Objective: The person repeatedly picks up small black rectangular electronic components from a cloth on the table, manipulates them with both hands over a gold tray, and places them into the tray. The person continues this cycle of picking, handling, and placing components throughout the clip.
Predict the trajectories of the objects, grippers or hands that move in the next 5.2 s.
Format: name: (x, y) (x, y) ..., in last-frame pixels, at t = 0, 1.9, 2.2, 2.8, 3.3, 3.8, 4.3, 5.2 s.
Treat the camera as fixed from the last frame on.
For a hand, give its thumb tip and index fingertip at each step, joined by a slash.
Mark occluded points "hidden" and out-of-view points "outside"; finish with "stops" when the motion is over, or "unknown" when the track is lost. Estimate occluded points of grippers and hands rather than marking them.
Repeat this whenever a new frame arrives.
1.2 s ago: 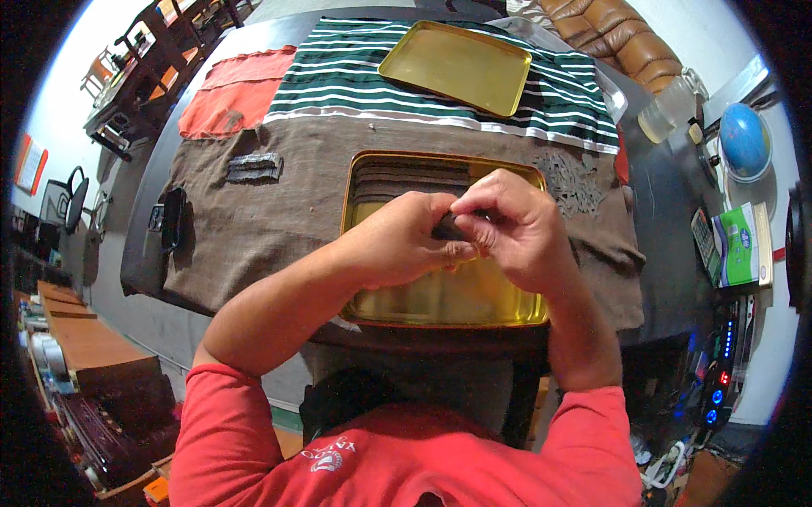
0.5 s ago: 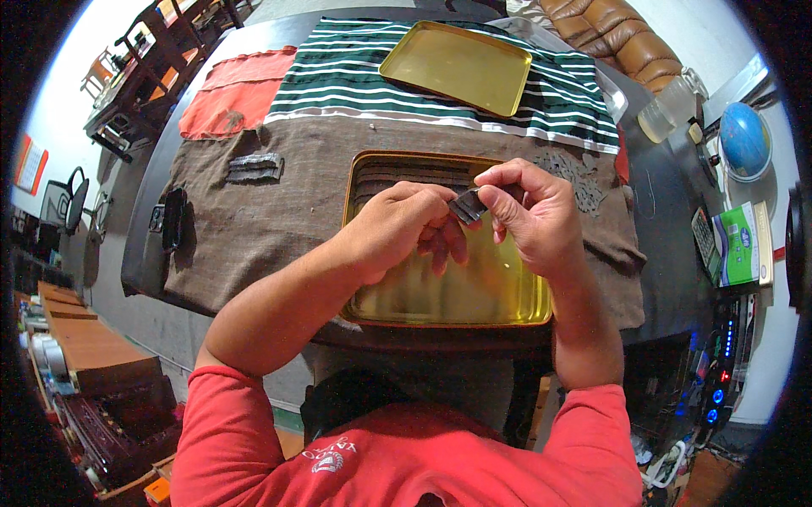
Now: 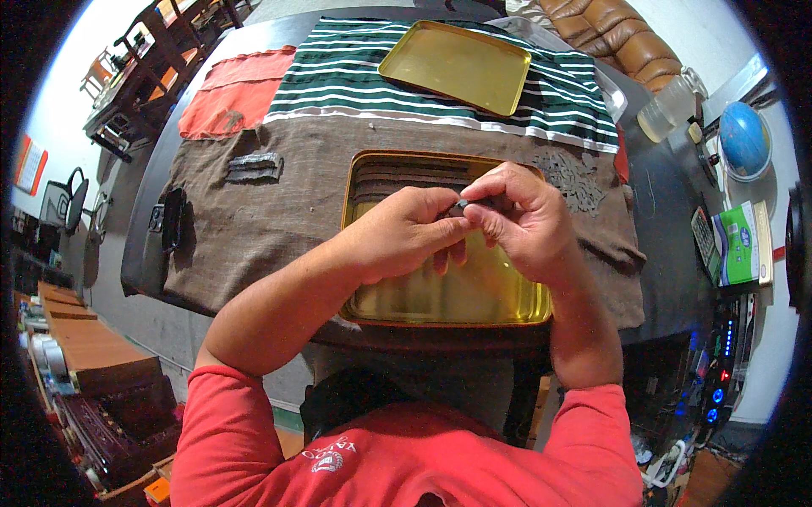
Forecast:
stack of small black metal components: (462, 207) (482, 211) (485, 210) (493, 196) (508, 188) (513, 192) (514, 202) (515, 192)
left hand: (471, 224)/(476, 230) (458, 188)/(457, 178) (461, 190)/(460, 179) (462, 185)/(462, 174) (466, 170)/(467, 166) (468, 166)/(470, 162) stops
right hand: (469, 212)/(469, 200) (477, 229)/(506, 199) (476, 224)/(493, 192) (487, 212)/(505, 190) (491, 209)/(513, 185) (498, 212)/(515, 195) (515, 220)/(522, 200) (501, 208)/(518, 191)

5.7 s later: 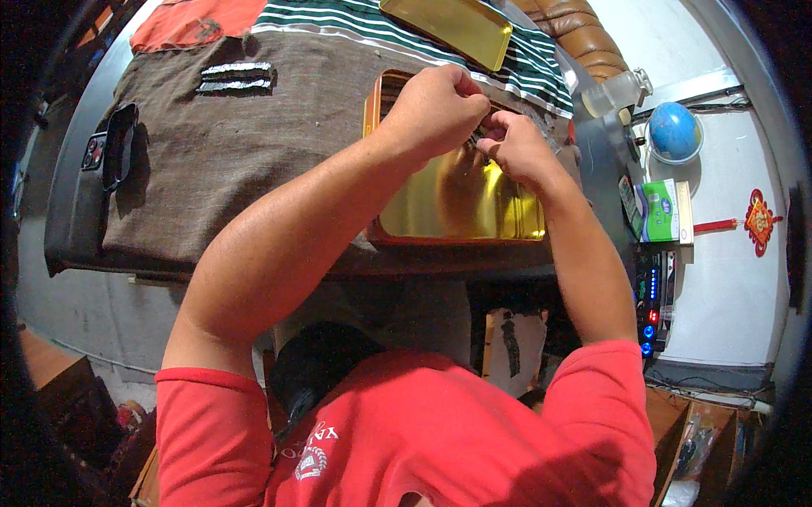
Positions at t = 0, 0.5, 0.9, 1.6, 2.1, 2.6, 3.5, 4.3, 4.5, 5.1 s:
few thin dark metal pieces: hidden hidden hidden hidden hidden hidden (483, 156) (482, 163) (482, 172) (483, 175)
right hand: (476, 147)/(481, 128) (481, 145)/(478, 116) (478, 143)/(481, 112) (496, 135)/(495, 119) (485, 164)/(491, 138) (491, 170)/(492, 146) (490, 157)/(498, 146) (481, 161)/(489, 148) (483, 165)/(489, 152) (486, 171)/(483, 158)

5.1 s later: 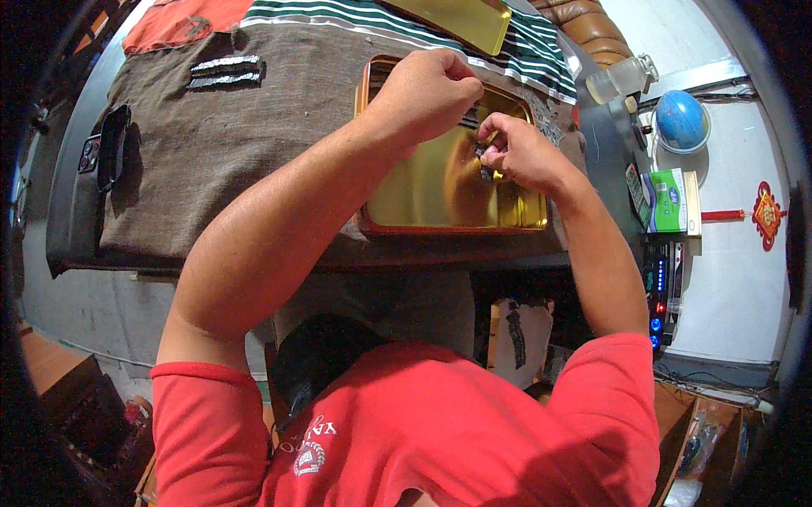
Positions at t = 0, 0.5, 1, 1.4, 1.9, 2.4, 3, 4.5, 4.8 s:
few thin dark metal pieces: (483, 162) (483, 164) (485, 167) (482, 166) (485, 143) (483, 122) (482, 103) (464, 77) (468, 92)
left hand: (475, 85)/(467, 86) (475, 85)/(467, 84) (473, 86)/(465, 85) (473, 87)/(466, 86) (480, 114)/(470, 120) (480, 116)/(489, 120) (476, 104)/(484, 101) (457, 77)/(462, 52) (461, 86)/(470, 83)
right hand: (486, 158)/(483, 144) (492, 164)/(486, 141) (493, 172)/(488, 146) (496, 174)/(491, 157) (496, 147)/(493, 140) (490, 128)/(490, 115) (491, 110)/(493, 90) (471, 81)/(472, 72) (476, 97)/(478, 89)

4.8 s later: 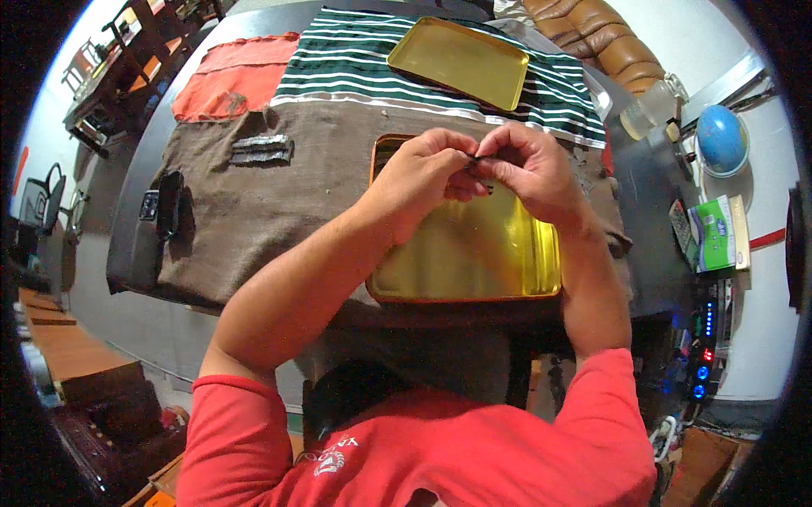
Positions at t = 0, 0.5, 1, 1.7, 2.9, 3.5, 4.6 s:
few thin dark metal pieces: (473, 161) (471, 177) (459, 175) (471, 172) (465, 163) (478, 177) (491, 191)
left hand: (465, 157)/(477, 150) (466, 181)/(474, 181) (463, 176)/(474, 170) (473, 174)/(494, 172) (472, 169)/(477, 169) (473, 157)/(481, 169) (482, 175)/(480, 170)
right hand: (481, 165)/(481, 158) (483, 181)/(478, 171) (461, 204)/(464, 155) (464, 204)/(478, 150) (481, 189)/(481, 174) (485, 187)/(485, 173) (489, 195)/(484, 184)

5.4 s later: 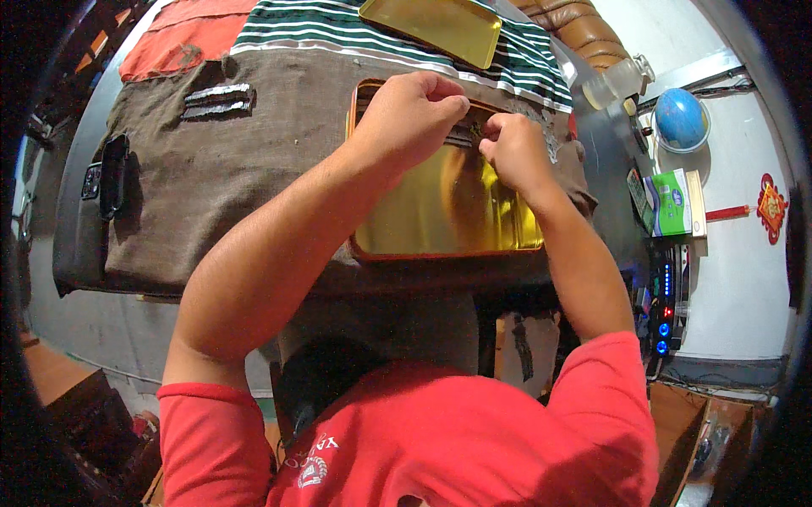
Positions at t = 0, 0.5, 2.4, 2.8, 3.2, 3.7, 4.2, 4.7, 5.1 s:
few thin dark metal pieces: (481, 134) (475, 135) (469, 139) (464, 135) hidden hidden hidden hidden hidden
left hand: (464, 101)/(458, 97) (468, 104)/(465, 104) (464, 106)/(461, 109) (468, 105)/(464, 107) (464, 102)/(462, 101) (324, 5)/outside (222, 37)/(218, 16) (205, 33)/(197, 17) (205, 33)/(197, 18)
right hand: (484, 141)/(488, 130) (480, 140)/(482, 136) (476, 149)/(474, 131) (468, 146)/(479, 128) (474, 131)/(493, 122) (591, 321)/(592, 317) (514, 378)/(516, 381) (513, 383)/(524, 380) (518, 378)/(525, 372)

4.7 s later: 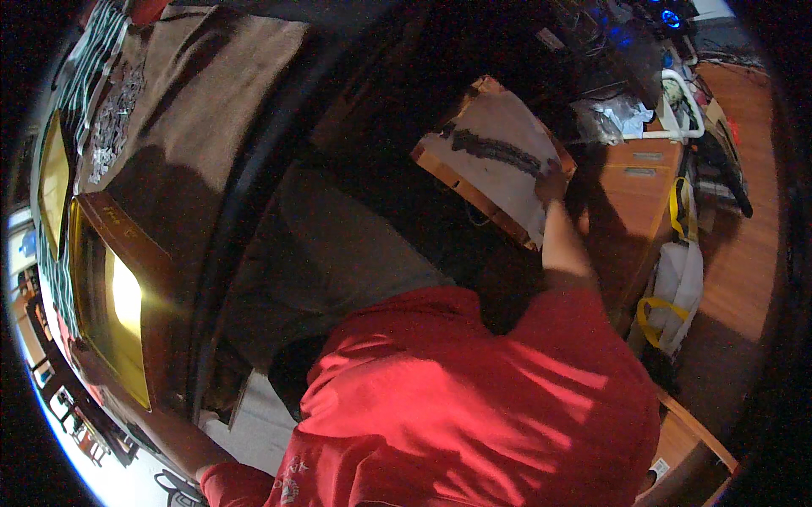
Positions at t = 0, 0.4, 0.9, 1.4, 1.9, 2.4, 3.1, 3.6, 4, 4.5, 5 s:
stack of small black metal components: hidden hidden hidden hidden hidden hidden hidden (547, 198) (546, 185) (202, 86) (77, 314)
left hand: (80, 339)/(72, 343) (80, 340)/(72, 344) (78, 339)/(72, 342) (80, 321)/(74, 324) (82, 316)/(76, 317) (81, 324)/(75, 326) (80, 340)/(74, 340) (77, 337)/(77, 331) (67, 345)/(65, 336) (53, 319)/(52, 283) (67, 314)/(59, 283)
right hand: (538, 172)/(548, 159) (535, 167)/(538, 153) (535, 164)/(536, 158) (534, 162)/(535, 159) (533, 164)/(533, 159) (536, 171)/(540, 167) (531, 191)/(533, 189) (532, 194)/(538, 188) (544, 169)/(541, 171) (195, 64)/(187, 59) (63, 311)/(52, 296)

